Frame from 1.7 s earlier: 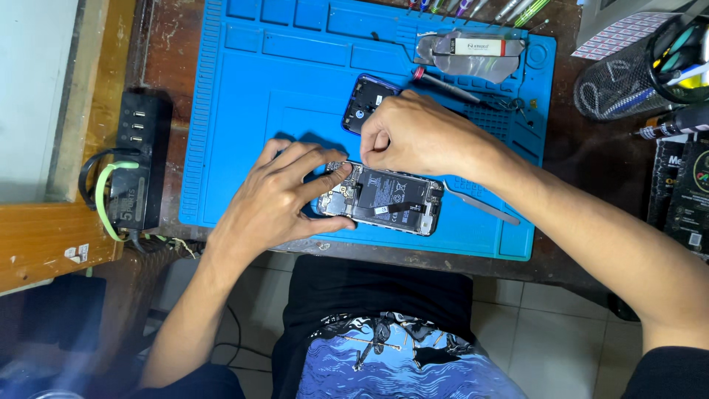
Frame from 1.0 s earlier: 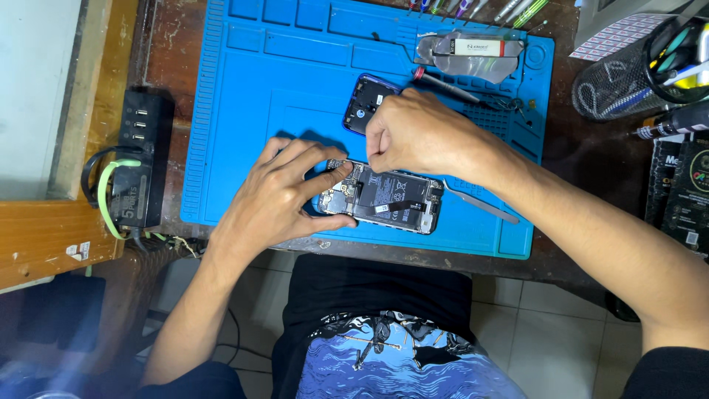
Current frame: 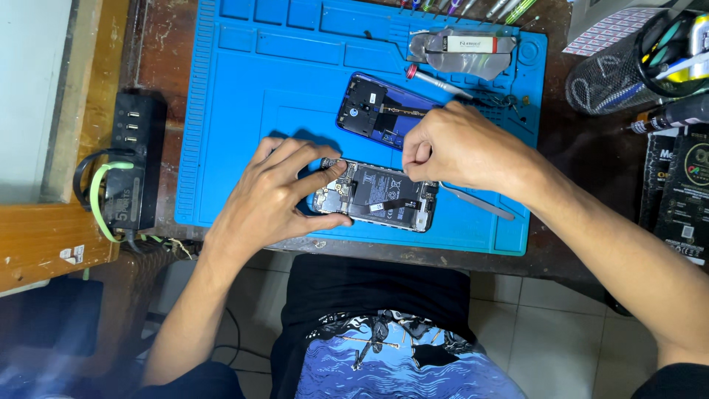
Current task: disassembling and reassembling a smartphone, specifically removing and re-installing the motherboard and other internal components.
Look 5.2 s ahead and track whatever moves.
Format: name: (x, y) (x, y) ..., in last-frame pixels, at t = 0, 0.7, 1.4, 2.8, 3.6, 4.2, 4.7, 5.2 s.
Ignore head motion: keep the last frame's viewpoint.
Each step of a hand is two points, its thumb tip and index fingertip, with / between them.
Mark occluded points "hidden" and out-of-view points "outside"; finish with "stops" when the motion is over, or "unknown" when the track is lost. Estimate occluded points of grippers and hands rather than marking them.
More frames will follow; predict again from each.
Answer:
black and orange flex cable: (410, 112) (410, 112) (419, 113) (402, 176) (404, 179) (404, 181) (403, 181) (395, 180)
left hand: (352, 223)/(343, 168) (353, 222)/(343, 169) (353, 224)/(343, 168) (356, 167)/(359, 191) (360, 174)/(366, 187) (361, 176)/(368, 185) (362, 175)/(367, 184) (351, 169)/(353, 182)
right hand: (408, 170)/(412, 177) (427, 174)/(425, 181) (431, 118)/(427, 107) (428, 185)/(423, 168) (438, 185)/(430, 191) (439, 187)/(430, 195) (441, 191)/(430, 195) (437, 195)/(427, 194)

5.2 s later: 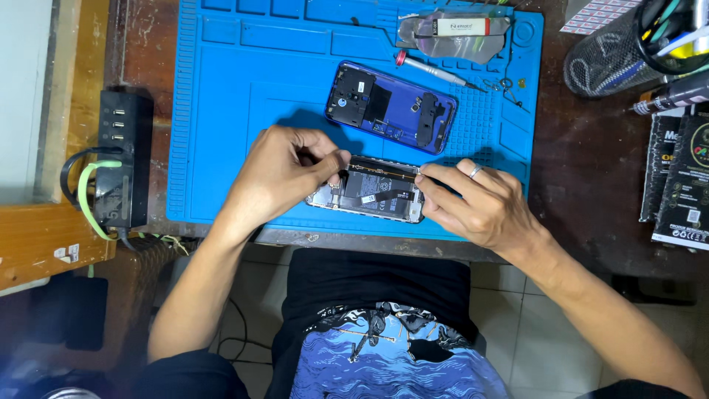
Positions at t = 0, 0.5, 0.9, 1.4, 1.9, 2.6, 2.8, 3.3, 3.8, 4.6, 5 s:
black and orange flex cable: (381, 171) (352, 162) hidden hidden hidden hidden hidden (381, 171) (381, 171) hidden hidden
small phone camera module: (417, 105) (417, 105) (417, 105) (417, 105) (417, 105) (417, 105) (417, 105) (417, 105) (418, 104) (353, 150) (322, 171)
left hand: (339, 160)/(342, 174) (332, 153)/(339, 177) (314, 180)/(319, 151) (316, 178)/(322, 152) (318, 179)/(322, 155) (317, 179)/(322, 154) (318, 181)/(322, 156) (330, 179)/(333, 177) (334, 194)/(338, 169) (305, 182)/(324, 139) (292, 147)/(309, 146)
right hand: (429, 185)/(419, 184) (361, 172)/(356, 171) (359, 167)/(354, 174) (361, 172)/(351, 175) (361, 173)/(354, 175) (352, 181)/(352, 175) (352, 180)/(352, 177) (442, 104)/(431, 98) (418, 106)/(419, 96) (358, 148)/(343, 141) (325, 164)/(320, 168)

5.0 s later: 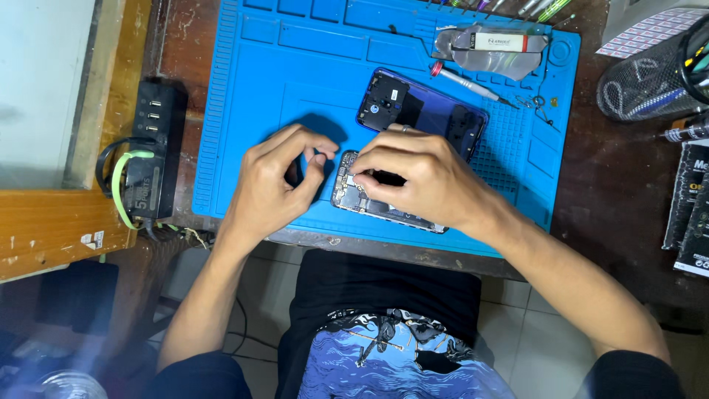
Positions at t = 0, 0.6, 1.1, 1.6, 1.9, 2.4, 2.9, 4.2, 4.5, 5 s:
opened smartphone body with battery: (385, 197) (385, 197) (369, 193) (369, 192) (369, 191) (366, 189) (367, 189) (362, 190) stops
left hand: (326, 150)/(343, 151) (318, 152)/(340, 148) (343, 186)/(344, 152) (345, 184)/(345, 150) (342, 186)/(346, 151) (341, 186)/(346, 151) (335, 189)/(344, 154) stops
right hand: (358, 170)/(353, 174) (347, 179)/(351, 185) (363, 174)/(359, 175) (360, 178)/(356, 177) (359, 177)/(355, 177) (363, 185)/(360, 186) (362, 182)/(360, 183) (360, 183)/(355, 182) (358, 182)/(355, 181) (357, 183)/(363, 184)

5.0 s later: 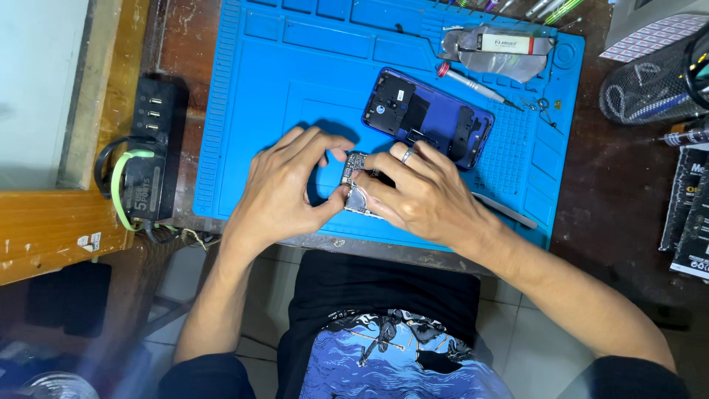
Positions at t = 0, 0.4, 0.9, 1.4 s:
opened smartphone body with battery: (368, 191) (373, 190) (400, 194) (402, 194)
left hand: (340, 190)/(352, 155) (345, 196)/(353, 154) (361, 217)/(365, 157) (364, 217)/(365, 158)
right hand: (363, 184)/(368, 185) (366, 184)/(364, 183) (451, 187)/(447, 174) (432, 220)/(438, 185)

